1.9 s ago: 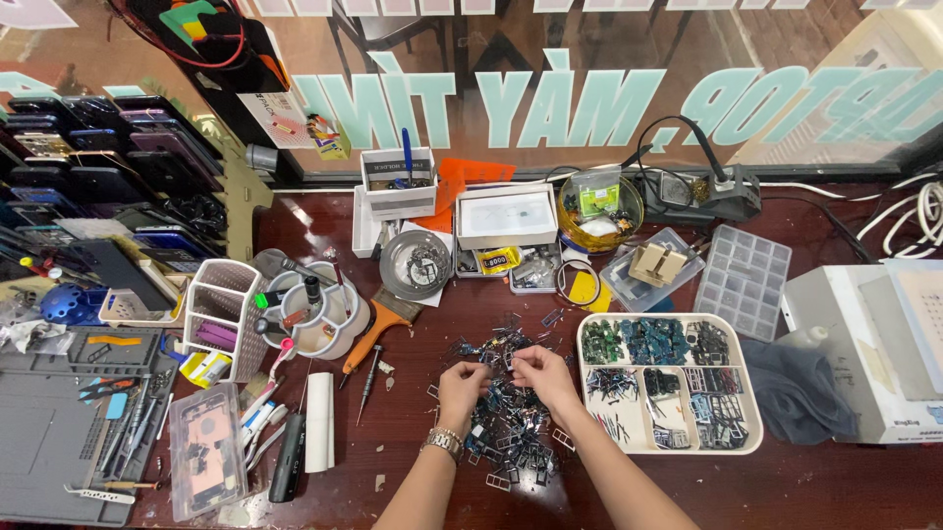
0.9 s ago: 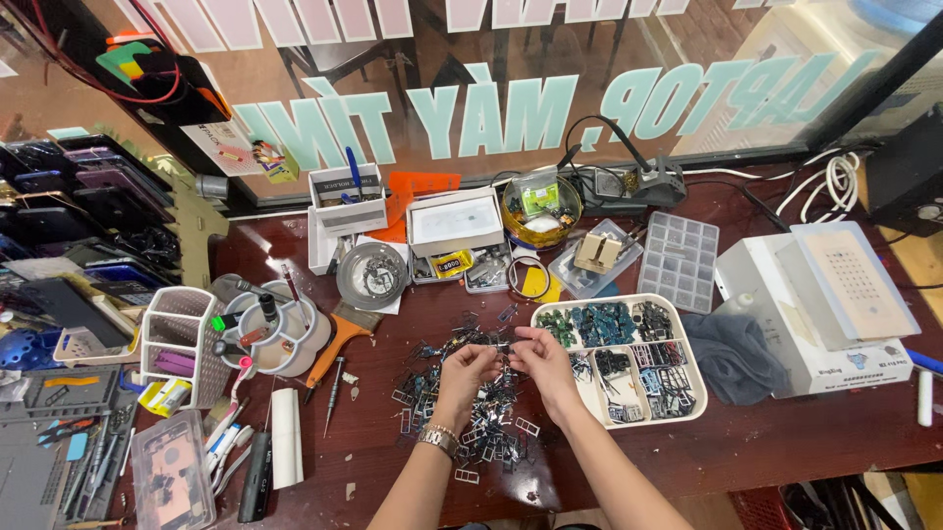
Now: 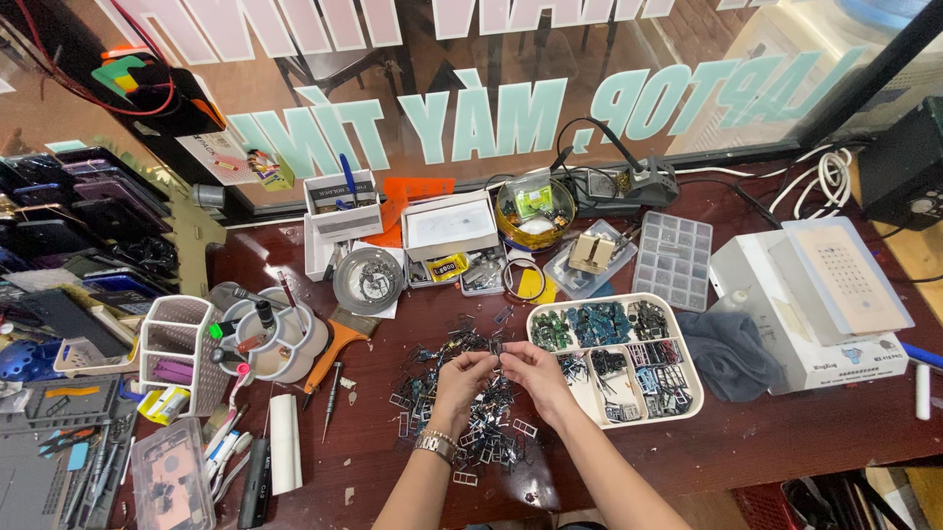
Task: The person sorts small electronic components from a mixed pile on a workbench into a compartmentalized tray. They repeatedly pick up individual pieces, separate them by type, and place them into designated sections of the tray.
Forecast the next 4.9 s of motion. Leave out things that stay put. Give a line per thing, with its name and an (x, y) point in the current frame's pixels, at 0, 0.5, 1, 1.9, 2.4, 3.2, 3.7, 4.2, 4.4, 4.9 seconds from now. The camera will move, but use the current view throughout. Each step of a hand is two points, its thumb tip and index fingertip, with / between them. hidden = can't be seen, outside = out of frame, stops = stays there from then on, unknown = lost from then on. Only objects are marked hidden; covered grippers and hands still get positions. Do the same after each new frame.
pile of mixed small phone parts: (469, 403) (469, 403) (469, 403) (469, 403) (469, 403) (469, 403) (469, 403) (460, 392) (462, 398) (453, 390)
small dark SIM tray: (498, 353) (500, 349) (509, 358) (660, 348) (655, 378) hidden hidden hidden hidden hidden
thin dark metal strip: hidden hidden hidden (635, 369) (645, 386) (560, 359) hidden hidden hidden hidden
left hand: (494, 361)/(492, 357) (497, 359)/(498, 357) (500, 355)/(503, 357) (639, 371)/(636, 368) (655, 394)/(650, 391) (551, 358)/(558, 358) (494, 402)/(491, 398) (482, 430)/(490, 398) (470, 400)/(473, 386) (447, 439)/(457, 379)
right hand: (505, 357)/(502, 349) (508, 356)/(506, 354) (522, 357)/(520, 356) (664, 358)/(673, 353) (664, 381)/(660, 377) (571, 375)/(571, 367) (532, 413)/(528, 401) (515, 430)/(518, 397) (492, 398)/(503, 378) (469, 423)/(484, 377)

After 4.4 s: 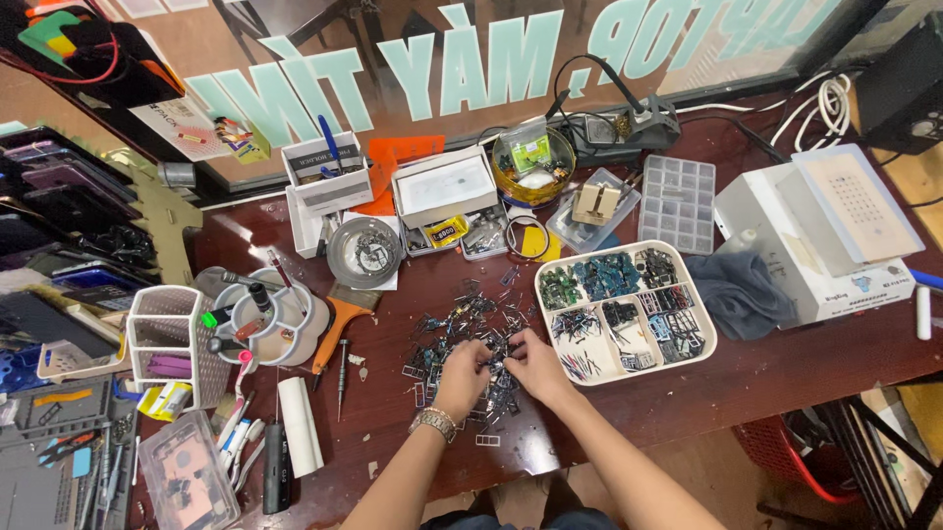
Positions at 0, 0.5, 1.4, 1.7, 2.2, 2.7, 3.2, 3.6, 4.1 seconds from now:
pile of mixed small phone parts: (477, 368) (470, 360) (457, 345) (466, 342) (462, 340) (465, 341) stops
left hand: (485, 369)/(486, 354) (467, 410)/(472, 350) (441, 378)/(434, 338) (446, 347)/(433, 320) (427, 390)/(407, 353) (450, 363)/(439, 336) (454, 358)/(450, 352) (461, 333)/(459, 329) (492, 315)/(494, 311)
right hand: (507, 364)/(515, 343) (487, 392)/(497, 345) (482, 380)/(462, 349) (468, 400)/(459, 392) (481, 367)/(478, 356) (491, 360)/(494, 328) (485, 340)/(486, 325) (485, 328)/(490, 319) (500, 332)/(502, 327)

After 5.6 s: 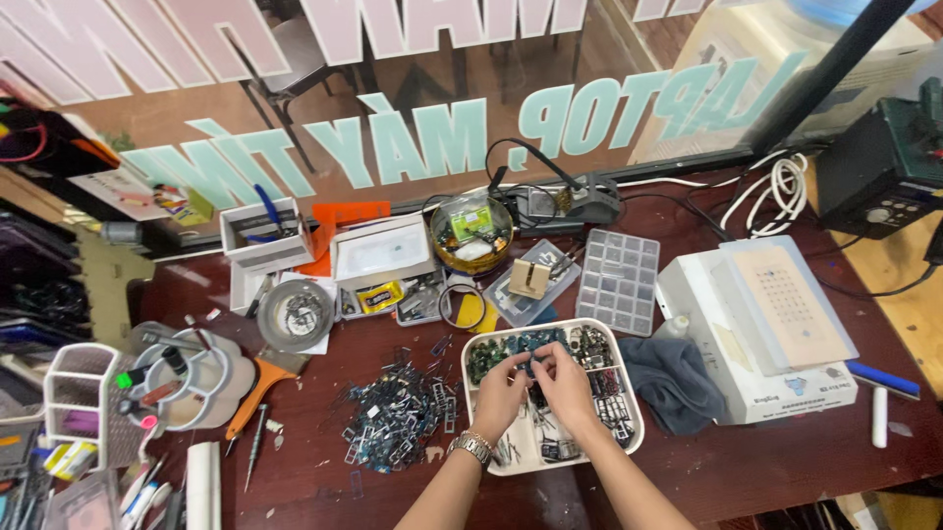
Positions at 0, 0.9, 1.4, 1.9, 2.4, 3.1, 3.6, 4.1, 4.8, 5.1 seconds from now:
pile of mixed small phone parts: (398, 417) (390, 421) (378, 421) (378, 421) (378, 421) (378, 421) (384, 421) stops
small blue circuit piece: hidden hidden (415, 411) (458, 394) (530, 359) hidden hidden hidden hidden hidden
left hand: (524, 373)/(528, 357) (382, 417)/(386, 409) (402, 406)/(406, 400) (444, 394)/(446, 380) (515, 378)/(514, 360) (396, 401)/(394, 392) (379, 417)/(380, 409) (395, 401)/(397, 400) (387, 407)/(395, 401) (411, 411)/(421, 400)
right hand: (534, 364)/(540, 355) (409, 431)/(415, 412) (426, 407)/(426, 412) (468, 408)/(467, 398) (538, 360)/(543, 357) (443, 396)/(442, 387) (423, 413)/(431, 394) (419, 408)/(419, 409) (417, 416)/(423, 415) (415, 403)/(421, 401)

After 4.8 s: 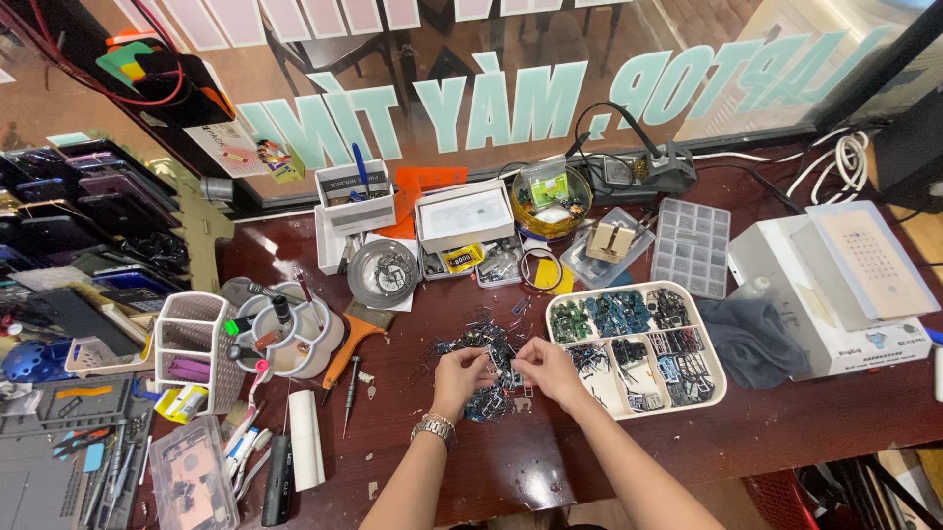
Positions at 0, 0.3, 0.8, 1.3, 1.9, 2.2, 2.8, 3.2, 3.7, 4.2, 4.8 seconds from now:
silver SIM tray: (504, 368) (515, 363) (576, 351) (679, 366) (685, 362) hidden hidden hidden hidden hidden hidden
thin dark metal strip: hidden hidden hidden hidden (674, 363) (664, 352) (552, 348) hidden hidden hidden hidden
left hand: (485, 356)/(489, 352) (509, 360)/(515, 351) (569, 351)/(569, 345) (656, 355)/(656, 351) (675, 366)/(676, 357) (659, 356)/(662, 355) (536, 350)/(533, 349) (495, 371)/(483, 363) (458, 366)/(444, 356) (465, 360)/(444, 345) (440, 368)/(429, 348)
right hand: (514, 365)/(519, 365) (513, 352)/(517, 351) (582, 341)/(581, 338) (692, 363)/(691, 362) (700, 360)/(702, 360) (680, 348)/(683, 350) (571, 351)/(570, 345) (508, 358)/(511, 346) (497, 355)/(505, 337) (488, 369)/(493, 344) (503, 357)/(502, 343)

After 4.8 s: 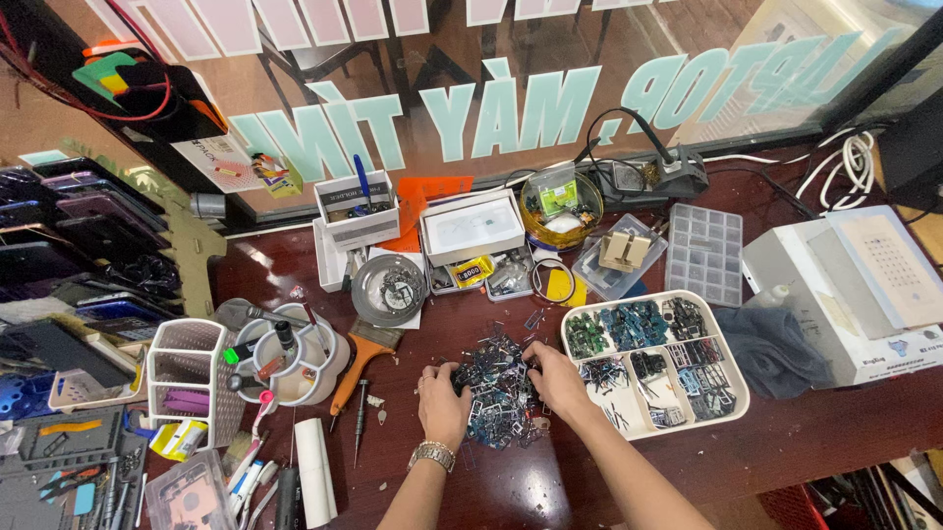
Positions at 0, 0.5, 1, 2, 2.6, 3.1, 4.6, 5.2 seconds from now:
pile of mixed small phone parts: (498, 390) (498, 391) (493, 387) (523, 394) (523, 394) (523, 394) (512, 390) (505, 389)
small green circuit piece: hidden hidden hidden (511, 384) (509, 386) (599, 344) hidden hidden
left hand: (465, 389)/(453, 368) (475, 398)/(472, 388) (472, 390)/(466, 381) (505, 397)/(495, 393) (491, 388)/(489, 388) (594, 353)/(590, 346) (491, 394)/(488, 390) (500, 382)/(489, 378)
right hand: (531, 376)/(529, 361) (525, 388)/(525, 365) (510, 411)/(505, 388) (529, 394)/(526, 381) (534, 394)/(532, 384) (610, 347)/(609, 343) (535, 379)/(526, 369) (532, 371)/(529, 360)

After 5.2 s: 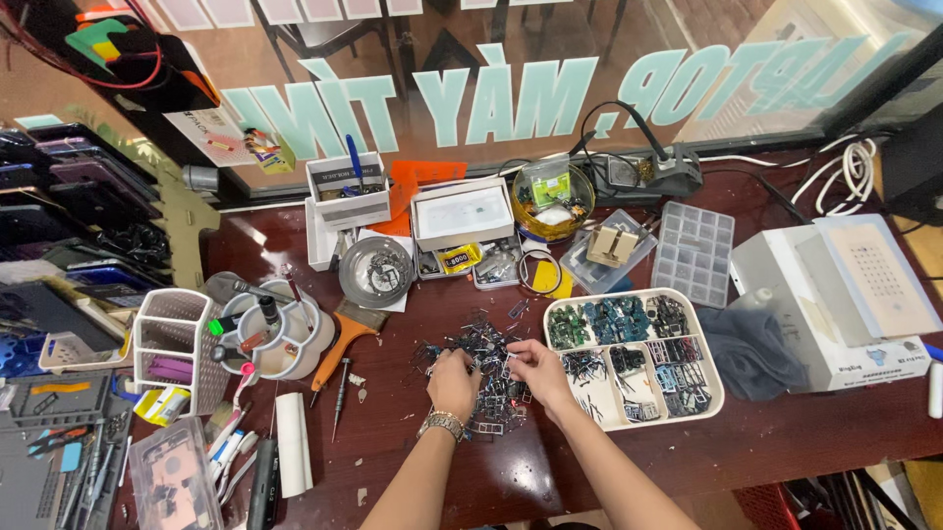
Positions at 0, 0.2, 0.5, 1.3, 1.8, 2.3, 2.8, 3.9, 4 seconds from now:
small metal SIM tray: (510, 356) (501, 356) (499, 355) (526, 367) (641, 374) (697, 377) (686, 370) hidden hidden
left hand: (478, 370)/(467, 365) (486, 359)/(484, 354) (482, 361)/(488, 359) (525, 380)/(525, 370) (637, 383)/(633, 370) (680, 396)/(684, 374) (685, 379)/(685, 357) (489, 385)/(489, 382) (486, 379)/(487, 375)
right hand: (510, 362)/(509, 350) (512, 359)/(506, 353) (513, 356)/(505, 347) (534, 368)/(535, 362) (652, 382)/(655, 379) (709, 373)/(710, 367) (698, 365)/(700, 362) (524, 370)/(525, 367) (521, 369)/(523, 367)

